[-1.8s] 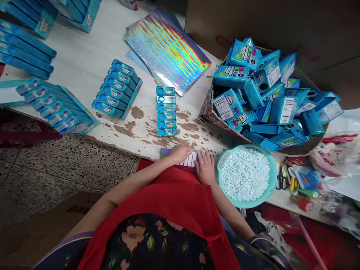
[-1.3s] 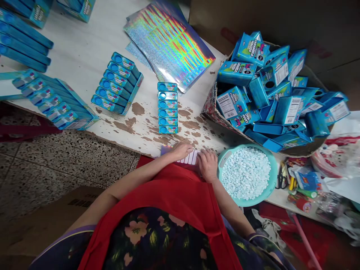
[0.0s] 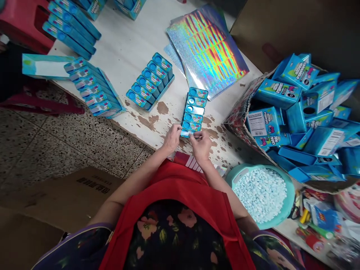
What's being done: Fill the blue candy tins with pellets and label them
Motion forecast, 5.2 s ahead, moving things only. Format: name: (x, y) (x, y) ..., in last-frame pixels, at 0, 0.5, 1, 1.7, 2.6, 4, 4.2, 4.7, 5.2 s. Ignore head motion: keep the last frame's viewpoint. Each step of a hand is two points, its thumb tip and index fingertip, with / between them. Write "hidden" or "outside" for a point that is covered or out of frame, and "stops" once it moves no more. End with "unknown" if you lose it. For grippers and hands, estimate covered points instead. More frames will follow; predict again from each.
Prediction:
small holographic sticker: hidden hidden hidden (187, 159) (189, 125) (190, 127) (190, 127) hidden hidden
small holographic sticker: hidden hidden hidden hidden hidden hidden (186, 152) (189, 117) (192, 117)
left hand: (180, 131)/(182, 130) (187, 141)/(182, 128) (182, 152)/(183, 155) (182, 152)/(186, 149) (180, 124)/(181, 127) (177, 149)/(181, 149) (181, 154)/(181, 156) (183, 114)/(181, 120) (186, 119)/(186, 114)
right hand: (194, 134)/(195, 135) (194, 131)/(199, 134) (185, 161)/(185, 152) (191, 161)/(193, 163) (194, 126)/(196, 128) (185, 162)/(185, 162) (188, 153)/(189, 154) (196, 117)/(197, 119) (194, 115)/(205, 114)

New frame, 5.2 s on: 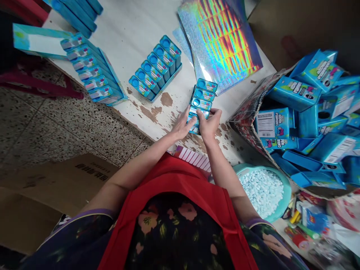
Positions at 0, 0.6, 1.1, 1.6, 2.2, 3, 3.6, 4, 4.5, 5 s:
holographic sticker sheet: (194, 158) (201, 160) (201, 162) (200, 159) (200, 160) (199, 160) (193, 159) (193, 159) (193, 159) (190, 157)
small holographic sticker: hidden hidden hidden hidden hidden hidden (195, 114) (197, 103) (198, 105) hidden
left hand: (191, 114)/(191, 109) (180, 146)/(176, 151) (180, 143)/(180, 146) (179, 147)/(179, 150) (179, 147)/(179, 149) (178, 144)/(179, 147) (189, 116)/(192, 117) (191, 101)/(193, 98) (189, 114)/(189, 111) (180, 145)/(181, 132)
right hand: (199, 110)/(211, 110) (180, 154)/(179, 145) (181, 153)/(182, 150) (181, 154)/(179, 149) (181, 149)/(182, 141) (180, 153)/(180, 154) (203, 115)/(202, 117) (205, 103)/(206, 105) (209, 106)/(214, 104) (204, 161)/(206, 161)

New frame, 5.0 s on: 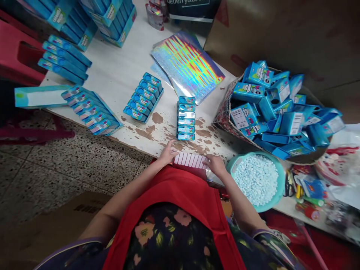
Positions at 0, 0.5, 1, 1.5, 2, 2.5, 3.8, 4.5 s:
holographic sticker sheet: (190, 161) (185, 154) stops
small holographic sticker: hidden hidden hidden hidden hidden (207, 152) (183, 108) (184, 107)
left hand: (178, 153)/(177, 141) (182, 151)/(184, 146) (194, 147)/(191, 149) (193, 147)/(191, 149) (192, 146)/(191, 149) (207, 154)/(208, 147) (178, 113)/(179, 112) (204, 150)/(201, 152)
right hand: (204, 161)/(205, 161) (198, 154)/(197, 152) (201, 156)/(202, 148) (200, 159)/(201, 150) (202, 158)/(201, 155) (214, 152)/(214, 156) (188, 106)/(195, 105) (206, 155)/(207, 147)

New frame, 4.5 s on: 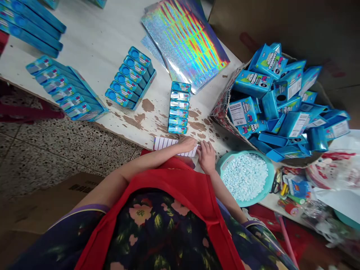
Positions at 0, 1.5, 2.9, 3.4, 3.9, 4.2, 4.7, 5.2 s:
tray of six blue candy tins: (179, 108) (179, 108) (181, 113) (46, 92) (22, 78) stops
tray of six blue candy tins: (130, 79) (130, 79) (130, 79) (130, 79) (130, 79) (130, 80) (167, 104) (167, 104)
holographic sticker sheet: (175, 146) (175, 150) (175, 150) (175, 150) (175, 150) (175, 150) (175, 150) (180, 152)
left hand: (196, 144)/(193, 146) (173, 100)/(175, 101) (175, 100)/(173, 94) outside/(45, 76) outside (108, 70)/(122, 77) (155, 114)/(152, 107) (159, 146)/(154, 151)
right hand: (197, 150)/(200, 142) (185, 97)/(190, 97) (189, 105)/(186, 103) (35, 73)/(55, 60) (121, 108)/(123, 102) (158, 97)/(157, 97) (183, 114)/(181, 108) (193, 165)/(196, 158)

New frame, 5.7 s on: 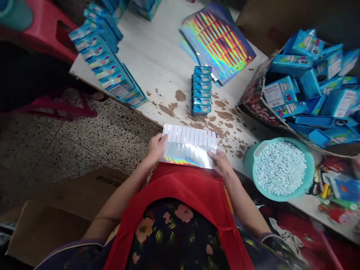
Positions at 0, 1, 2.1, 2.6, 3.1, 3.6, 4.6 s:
holographic sticker sheet: (189, 146) (185, 156) (207, 137) (207, 134) (205, 132) (205, 134) (215, 115)
left hand: (166, 135)/(164, 138) (168, 145)/(169, 146) (197, 132)/(197, 128) (215, 139)/(211, 141) (214, 137)/(212, 141) (215, 138)/(212, 141) (209, 119)/(208, 123)
right hand: (207, 152)/(207, 148) (203, 149)/(203, 152) (226, 134)/(225, 139) (224, 143)/(224, 138) (217, 148)/(218, 140) (216, 151)/(215, 144) (217, 113)/(217, 117)

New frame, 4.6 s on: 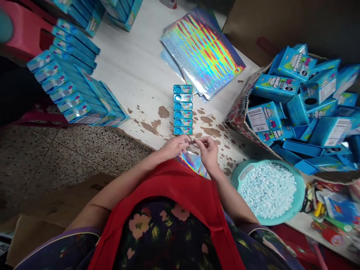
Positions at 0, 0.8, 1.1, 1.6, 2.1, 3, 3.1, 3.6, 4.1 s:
holographic sticker sheet: (192, 162) (192, 162) (192, 162) (184, 158) (186, 159) (178, 157) (178, 157) (178, 157) (185, 160)
small holographic sticker: (191, 140) (182, 132) (181, 130) (181, 130) (181, 130) hidden hidden hidden hidden
left hand: (189, 145)/(189, 147) (169, 133)/(171, 131) (176, 140)/(175, 136) (201, 157)/(198, 160) (200, 154)/(199, 156) (173, 123)/(175, 120) (172, 126)/(174, 123) (174, 130)/(174, 126) (194, 155)/(192, 155)
right hand: (197, 139)/(198, 142) (188, 127)/(195, 127) (191, 128)/(194, 128) (200, 165)/(204, 156) (203, 169)/(203, 168) (184, 119)/(189, 121) (186, 120)/(192, 121) (186, 119)/(193, 120) (207, 152)/(204, 149)

